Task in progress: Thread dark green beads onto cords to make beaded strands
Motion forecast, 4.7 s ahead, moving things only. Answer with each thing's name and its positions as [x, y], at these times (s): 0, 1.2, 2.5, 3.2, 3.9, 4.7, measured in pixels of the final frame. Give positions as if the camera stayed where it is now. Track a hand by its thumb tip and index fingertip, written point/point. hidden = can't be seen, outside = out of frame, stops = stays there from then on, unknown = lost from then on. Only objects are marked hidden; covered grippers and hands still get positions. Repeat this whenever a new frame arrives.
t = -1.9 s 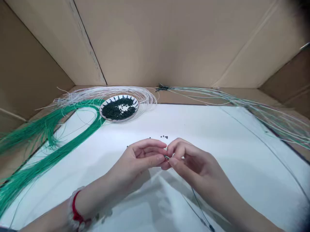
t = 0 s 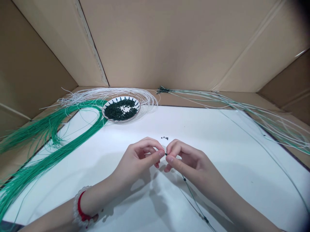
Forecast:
green and white cord pair with beads: [189, 189] [209, 194] [192, 173] [192, 175] [174, 163] [188, 173]
dark green bead: hidden [150, 140] [169, 158] [169, 160] [170, 161] [171, 161]
left hand: [168, 152]/[166, 157] [148, 139]/[150, 139] [167, 162]/[170, 163] [160, 161]/[170, 164] [163, 162]/[172, 164] [162, 163]/[174, 163]
right hand: [166, 153]/[173, 167] [183, 132]/[185, 140] [173, 167]/[181, 176] [173, 168]/[184, 176] [170, 165]/[179, 172] [171, 168]/[183, 173]

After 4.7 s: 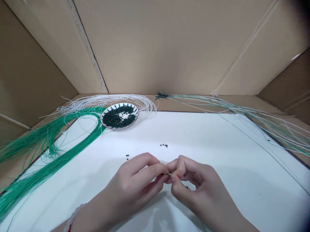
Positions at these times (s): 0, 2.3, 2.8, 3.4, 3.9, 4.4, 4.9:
green and white cord pair with beads: [187, 188] outside outside hidden [207, 231] outside [203, 231]
right hand: [168, 181]/[182, 187] [206, 176]/[196, 182] unknown

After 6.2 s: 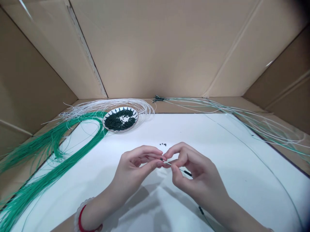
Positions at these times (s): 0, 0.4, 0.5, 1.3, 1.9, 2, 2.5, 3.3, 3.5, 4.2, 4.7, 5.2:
green and white cord pair with beads: [188, 173] [187, 174] [187, 173] [186, 173] [198, 204] [197, 204] [195, 203] [189, 201] [188, 201] [211, 180] [208, 188] [207, 190]
left hand: [164, 161]/[165, 156] [164, 163]/[166, 157] [164, 163]/[167, 157] [164, 165]/[167, 164] [164, 161]/[165, 161] [164, 159]/[166, 162] [160, 154]/[155, 149] [162, 156]/[156, 147] [163, 156]/[156, 148] [160, 146]/[163, 143] [168, 144]/[166, 145] [170, 146]/[168, 147]
right hand: [171, 167]/[180, 177] [171, 167]/[181, 176] [171, 167]/[181, 176] [169, 166]/[179, 176] [166, 159]/[171, 168] [165, 158]/[169, 168] [164, 156]/[168, 165] [161, 158]/[164, 169] [161, 158]/[165, 171] [199, 128]/[205, 134] [187, 132]/[193, 139] [185, 133]/[191, 140]

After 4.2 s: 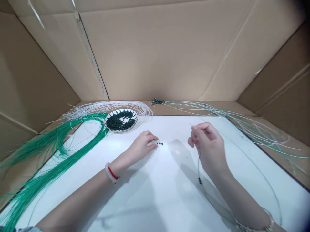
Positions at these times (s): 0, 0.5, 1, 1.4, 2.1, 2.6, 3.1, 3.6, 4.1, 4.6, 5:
green and white cord pair with beads: [199, 173] [197, 179] [196, 181] [194, 182] [178, 163] [178, 165] [178, 164] [185, 184] stops
pinch of dark green beads: [160, 144] [164, 145] [165, 146] [163, 146] [157, 151] [157, 149] [159, 151] [159, 153] stops
left hand: [157, 145]/[161, 142] [165, 143]/[163, 145] [166, 145]/[165, 146] [165, 143]/[163, 147] [161, 153]/[159, 157] [159, 153]/[159, 157] [159, 155]/[160, 158] stops
right hand: [191, 128]/[196, 133] [180, 131]/[186, 137] [178, 132]/[184, 139] [170, 138]/[174, 143] [163, 156]/[170, 163] [164, 156]/[171, 165] [163, 156]/[171, 164] [161, 161]/[171, 164] [164, 162]/[173, 163] stops

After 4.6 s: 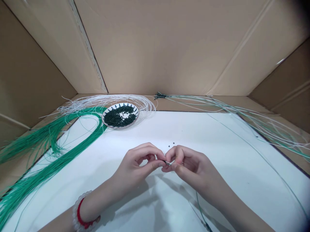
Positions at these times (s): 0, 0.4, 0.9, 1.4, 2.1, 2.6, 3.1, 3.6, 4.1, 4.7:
green and white cord pair with beads: [199, 202] [200, 203] [200, 203] [199, 202] [199, 202] [200, 204] [200, 200] [200, 200] [200, 199] [193, 193]
pinch of dark green beads: [166, 162] [166, 163] [167, 164] [167, 163] [167, 164] [168, 165] [167, 163] [166, 161] [163, 156] [162, 154]
left hand: [166, 161]/[167, 164] [165, 161]/[167, 164] [164, 162]/[168, 166] [165, 162]/[168, 165] [166, 164]/[171, 167] [166, 164]/[171, 166] [165, 164]/[168, 165] [166, 163]/[168, 163] [165, 157]/[163, 159] [164, 155]/[162, 155]
right hand: [167, 168]/[181, 172] [168, 168]/[182, 172] [169, 170]/[183, 172] [169, 166]/[182, 171] [169, 166]/[182, 171] [170, 171]/[184, 172] [171, 164]/[179, 172] [168, 164]/[179, 171] [168, 156]/[170, 165] [165, 155]/[168, 163]

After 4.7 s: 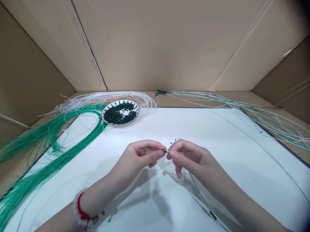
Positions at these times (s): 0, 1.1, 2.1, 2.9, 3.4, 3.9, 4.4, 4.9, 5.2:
green and white cord pair with beads: [199, 191] [201, 197] [203, 195] [196, 190] [191, 187] [188, 188] [194, 189] [198, 196] [199, 196]
pinch of dark green beads: [165, 151] [169, 157] [170, 158] [168, 155] [165, 151] hidden hidden hidden hidden
left hand: [167, 152]/[165, 152] [169, 159]/[170, 156] [171, 162]/[176, 161] [171, 158]/[170, 156] [167, 152]/[164, 151] [168, 156]/[166, 163] [166, 151]/[165, 154] [167, 156]/[166, 150] [168, 160]/[167, 150]
right hand: [168, 151]/[172, 160] [171, 157]/[182, 168] [173, 157]/[183, 169] [168, 154]/[173, 164] [166, 152]/[170, 161] [165, 156]/[168, 161] [166, 152]/[169, 162] [170, 160]/[181, 174] [170, 163]/[185, 176]

